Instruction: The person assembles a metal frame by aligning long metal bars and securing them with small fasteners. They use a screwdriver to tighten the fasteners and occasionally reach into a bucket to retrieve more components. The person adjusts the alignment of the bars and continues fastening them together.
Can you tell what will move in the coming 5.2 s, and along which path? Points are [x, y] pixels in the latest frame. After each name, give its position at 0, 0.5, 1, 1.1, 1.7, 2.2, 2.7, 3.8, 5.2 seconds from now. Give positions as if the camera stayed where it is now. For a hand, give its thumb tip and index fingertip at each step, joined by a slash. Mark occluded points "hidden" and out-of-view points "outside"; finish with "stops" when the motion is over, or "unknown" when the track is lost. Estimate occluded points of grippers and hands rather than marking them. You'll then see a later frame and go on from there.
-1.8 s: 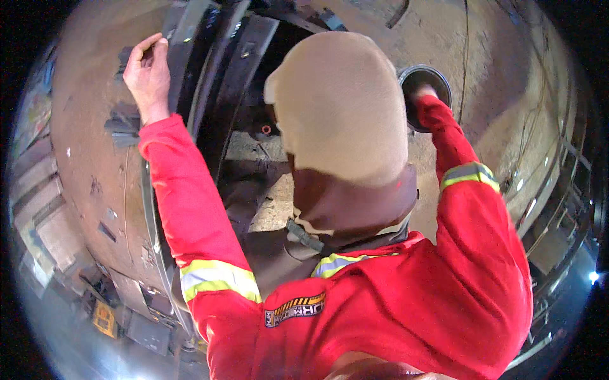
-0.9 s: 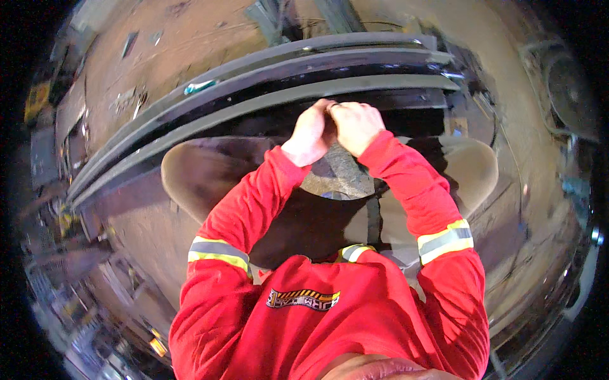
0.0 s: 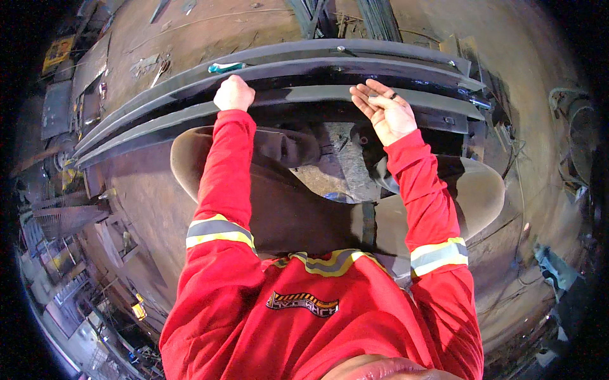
small silver bolt: [371, 93] [363, 88] [356, 84] [354, 83] [343, 71] stops
left hand: [248, 89]/[241, 88] [234, 96]/[227, 94] [253, 86]/[255, 77] [264, 82]/[269, 81] [302, 72]/[305, 74] [316, 75]/[318, 77] [327, 76]/[330, 74] [341, 78]/[341, 72] [339, 73]/[338, 69]
right hand: [375, 95]/[370, 83] [342, 90]/[349, 79] [344, 90]/[347, 91] [351, 90]/[353, 88] [347, 71]/[350, 71] [345, 70]/[350, 70] [346, 73]/[352, 71] [347, 81]/[351, 73] [352, 73]/[352, 71]

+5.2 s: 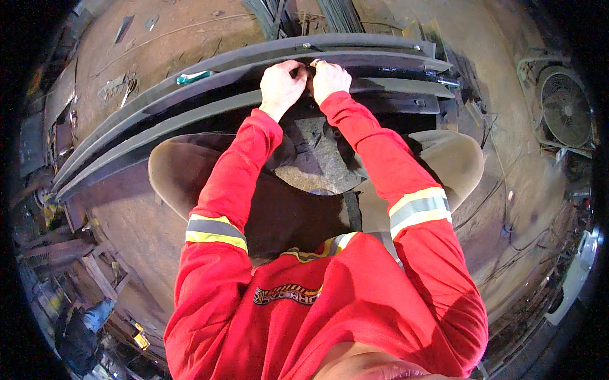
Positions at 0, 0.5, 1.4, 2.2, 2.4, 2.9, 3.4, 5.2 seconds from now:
left hand: [303, 71]/[302, 66] [286, 70]/[282, 64] [291, 72]/[287, 67] [289, 73]/[285, 68] [292, 73]/[287, 68] [287, 77]/[284, 73] [288, 77]/[286, 75] [316, 82]/[314, 81]
right hand: [315, 69]/[315, 67] [308, 68]/[314, 69] [307, 68]/[315, 75] [304, 70]/[316, 74] [306, 68]/[319, 73] [296, 61]/[304, 62] [317, 60]/[331, 65] [326, 59]/[331, 63]

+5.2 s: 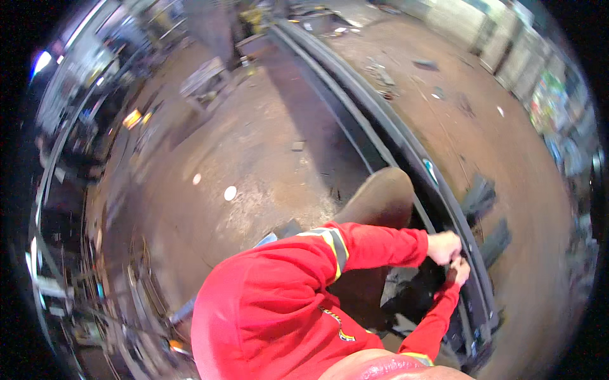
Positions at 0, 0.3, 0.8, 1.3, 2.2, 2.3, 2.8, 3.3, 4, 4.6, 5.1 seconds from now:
small silver bolt: hidden hidden [477, 324] [477, 316] [474, 316] [474, 314] [475, 313] [474, 312] [477, 324] [475, 315] [475, 322]
small metal nut: hidden hidden [444, 278] [443, 270] [441, 266] [441, 265] [440, 266] [440, 265] [455, 278] [475, 312] hidden
left hand: [448, 260]/[447, 259] [445, 259]/[445, 259] [444, 277]/[446, 276] [444, 269]/[446, 268] [442, 266]/[444, 265] [441, 265]/[444, 264] [440, 265]/[443, 264] [440, 266]/[442, 265] [453, 278]/[455, 275] [474, 313]/[474, 313] [479, 312]/[486, 305]
right hand: [458, 256]/[455, 261] [459, 280]/[465, 272] [476, 327]/[479, 324] [476, 318]/[480, 319] [471, 313]/[469, 320] [471, 311]/[469, 317] [476, 312]/[473, 317] [479, 316]/[480, 315] [474, 322]/[479, 321] [471, 315]/[476, 316] [472, 319]/[474, 321]

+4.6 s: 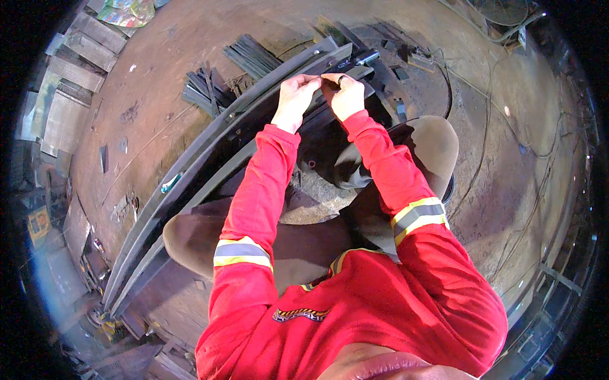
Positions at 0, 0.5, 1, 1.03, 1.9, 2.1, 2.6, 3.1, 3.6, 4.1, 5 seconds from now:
small silver bolt: [323, 79] [339, 67] [335, 63] [334, 64] hidden hidden hidden hidden hidden hidden hidden
left hand: [318, 82]/[320, 80] [326, 66]/[318, 56] [323, 65]/[317, 60] [322, 65]/[317, 60] [319, 75]/[315, 59] stops
right hand: [324, 84]/[324, 76] [335, 74]/[338, 69] [328, 71]/[333, 67] [328, 70]/[333, 66] [334, 72]/[337, 65] [334, 74]/[337, 66] [331, 71]/[335, 69] stops

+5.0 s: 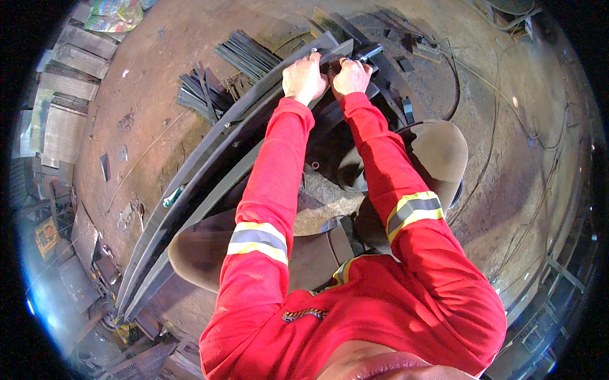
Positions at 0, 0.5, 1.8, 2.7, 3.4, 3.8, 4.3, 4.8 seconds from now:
left hand: [320, 75]/[315, 57] [323, 76]/[317, 60] [331, 72]/[323, 61] stops
right hand: [331, 70]/[338, 66] [337, 71]/[339, 68] [341, 58]/[357, 58] [342, 55]/[356, 55] [344, 58]/[359, 56] [344, 60]/[356, 51] [344, 58]/[357, 54] [339, 57]/[353, 56]

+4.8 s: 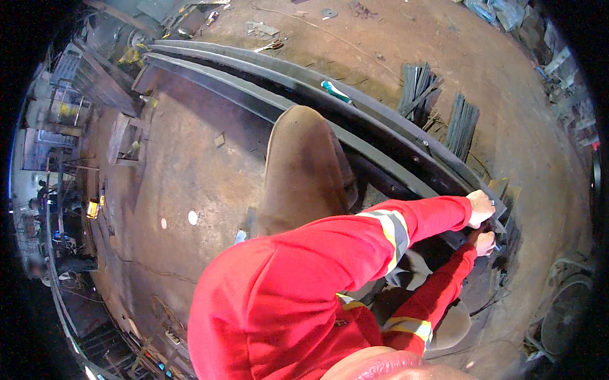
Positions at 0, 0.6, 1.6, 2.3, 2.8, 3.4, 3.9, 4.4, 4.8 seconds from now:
long grey metal channel bar: [341, 135] [320, 124] [314, 122] [326, 123] [382, 167] [356, 144] [350, 144] [354, 146] [358, 145]
left hand: [480, 220]/[485, 211] [262, 116]/[274, 96] [251, 101]/[258, 81] [267, 100]/[280, 89] [295, 111]/[299, 101] [362, 73]/[365, 67] [350, 75]/[343, 74] [352, 83]/[345, 83] [355, 86]/[357, 83]

